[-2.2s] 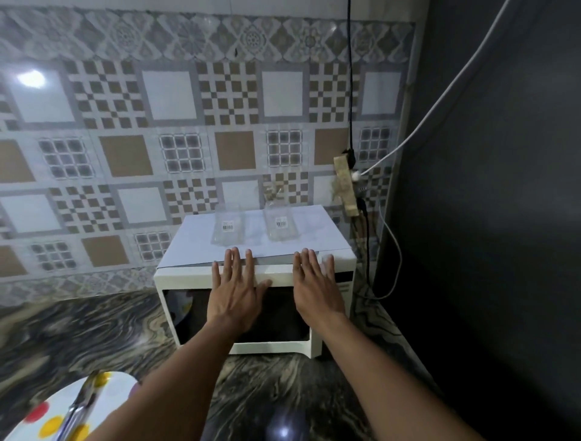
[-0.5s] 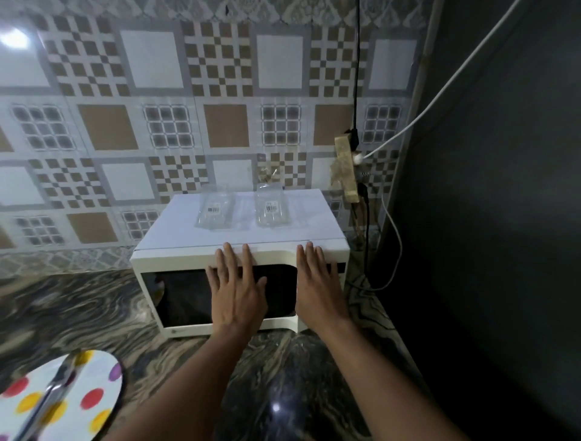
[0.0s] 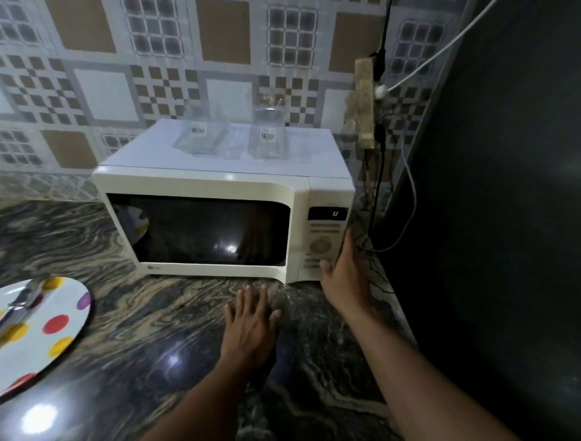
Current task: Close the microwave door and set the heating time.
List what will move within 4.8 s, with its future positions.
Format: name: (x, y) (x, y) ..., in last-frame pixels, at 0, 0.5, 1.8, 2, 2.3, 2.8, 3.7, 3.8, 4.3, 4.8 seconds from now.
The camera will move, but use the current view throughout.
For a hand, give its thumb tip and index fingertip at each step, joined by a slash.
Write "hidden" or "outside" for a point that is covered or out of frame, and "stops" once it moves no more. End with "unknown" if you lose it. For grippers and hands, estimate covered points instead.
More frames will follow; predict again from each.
left hand: (277, 308)/(262, 283) (284, 315)/(270, 287) (283, 315)/(266, 289) (277, 316)/(266, 289) (279, 317)/(266, 289) stops
right hand: (325, 257)/(353, 226) (328, 246)/(347, 231) (314, 295)/(331, 272) (302, 318)/(315, 297) (305, 322)/(315, 295) (302, 322)/(315, 297) (302, 322)/(314, 297) (302, 322)/(314, 297) (303, 323)/(314, 298) (304, 314)/(317, 293)

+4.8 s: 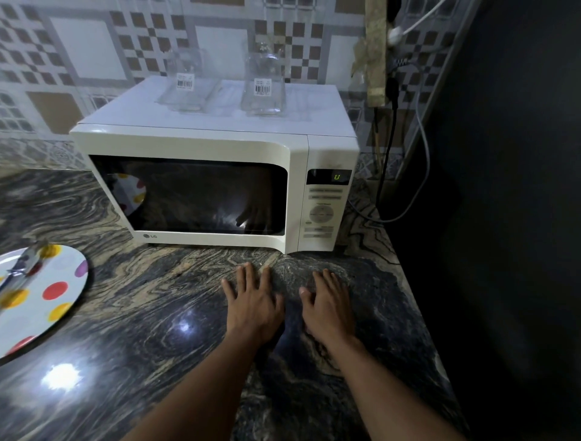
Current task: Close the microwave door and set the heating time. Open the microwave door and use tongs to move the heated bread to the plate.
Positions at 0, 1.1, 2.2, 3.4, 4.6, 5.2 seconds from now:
white microwave door with dark window: (195, 194) (195, 194) (194, 191) (198, 203) (162, 252) (65, 294)
left hand: (279, 288)/(267, 261) (296, 283)/(285, 257) (297, 191)/(286, 207) (291, 214)/(283, 227) (192, 225)/(171, 232) outside
right hand: (303, 283)/(318, 263) (319, 234)/(335, 230) (327, 145)/(326, 124) (353, 161)/(330, 122) (217, 161)/(228, 153) (4, 221)/(5, 194)

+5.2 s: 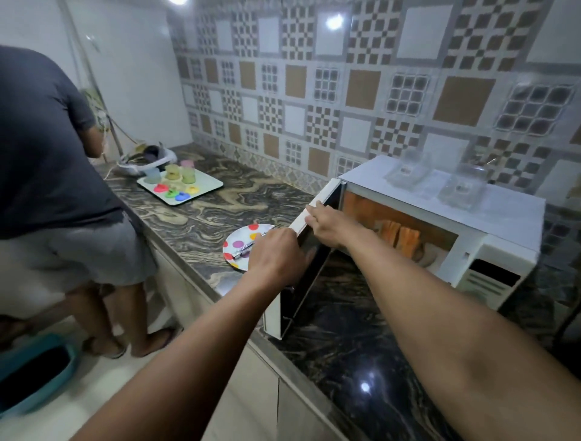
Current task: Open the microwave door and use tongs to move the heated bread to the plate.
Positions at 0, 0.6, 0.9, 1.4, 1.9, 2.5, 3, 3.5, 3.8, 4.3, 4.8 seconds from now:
white microwave door with dark window: (306, 256) (289, 245) (287, 240) (287, 241) (278, 232) stops
metal tongs: (247, 247) (247, 247) (247, 247) (247, 247) (247, 247) (247, 247) (247, 247) (247, 247) (256, 243) (258, 239) (256, 233)
left hand: (299, 243)/(290, 246) (265, 226)/(250, 206) (257, 221)/(246, 204) (253, 207)/(245, 196) (198, 179)/(199, 165) (208, 184)/(213, 174) (228, 211)/(234, 200) (240, 232)/(246, 218) (237, 234)/(249, 221) (244, 234)/(246, 227) (244, 226)/(249, 223)
right hand: (308, 216)/(308, 205) (282, 218)/(288, 198) (277, 218)/(284, 196) (276, 205)/(287, 186) (241, 175)/(260, 159) (233, 172)/(253, 158) (238, 201)/(261, 190) (248, 233)/(264, 232) (253, 240)/(262, 243) (255, 238)/(261, 242) (254, 231)/(261, 235)

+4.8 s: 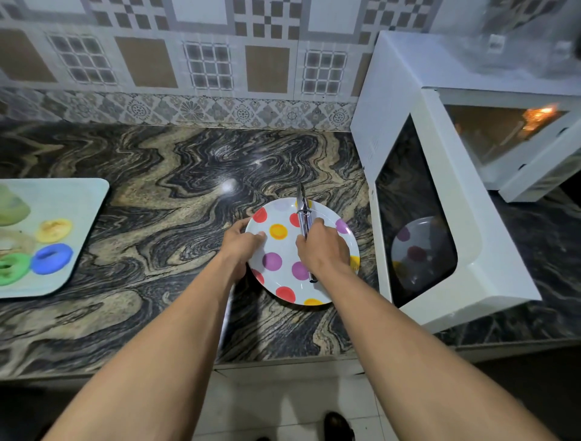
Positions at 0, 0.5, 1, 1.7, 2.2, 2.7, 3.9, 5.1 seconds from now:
white polka-dot plate: (301, 252) (296, 245) (280, 233) (297, 324) outside outside (569, 288) (466, 248)
metal tongs: (306, 232) (301, 236) (294, 213) (352, 301) outside outside outside (500, 229)
left hand: (262, 233)/(258, 223) (248, 229)/(249, 212) (226, 217)/(224, 194) (211, 327)/(186, 282) outside outside (543, 282)/(514, 265) (439, 235)/(416, 229)
right hand: (306, 232)/(315, 230) (301, 237)/(311, 235) (298, 221)/(308, 208) (367, 317)/(363, 284) outside outside outside (507, 236)/(508, 236)

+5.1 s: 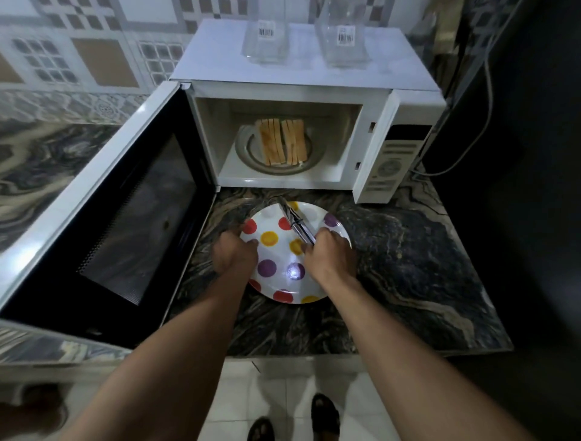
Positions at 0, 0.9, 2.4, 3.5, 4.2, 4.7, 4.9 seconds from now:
metal tongs: (304, 233) (302, 211) (304, 164) (315, 169) (324, 252) (321, 258) (320, 259)
toasted sandwich half: (294, 141) (294, 141) (294, 140) (311, 145) (319, 225) (318, 241) (318, 243)
left hand: (255, 238)/(239, 231) (298, 189)/(301, 189) (257, 245)/(238, 231) (256, 245)/(239, 232) (263, 256)/(237, 239) stops
right hand: (309, 241)/(318, 240) (300, 227)/(303, 222) (301, 170)/(310, 179) (317, 175)/(324, 185) (326, 260)/(340, 261) (322, 276)/(338, 273) (321, 278)/(336, 274)

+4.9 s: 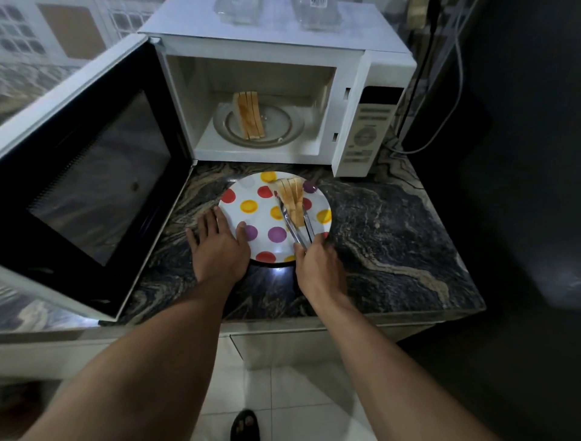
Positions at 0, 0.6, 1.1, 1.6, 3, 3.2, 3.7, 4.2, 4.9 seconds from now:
metal tongs: (297, 224) (305, 216) (270, 149) (256, 133) (258, 178) (259, 199) (274, 222) (274, 223) (265, 210)
toasted sandwich half: (249, 115) (249, 115) (249, 115) (249, 112) (253, 155) (254, 178) (268, 206) (262, 206) (262, 206)
right hand: (298, 241)/(313, 239) (303, 232)/(325, 229) (268, 159)/(287, 165) (258, 137)/(259, 144) (265, 186)/(280, 187) (264, 211)/(281, 209) (273, 235)/(294, 234) (271, 241)/(292, 237) (263, 222)/(282, 222)

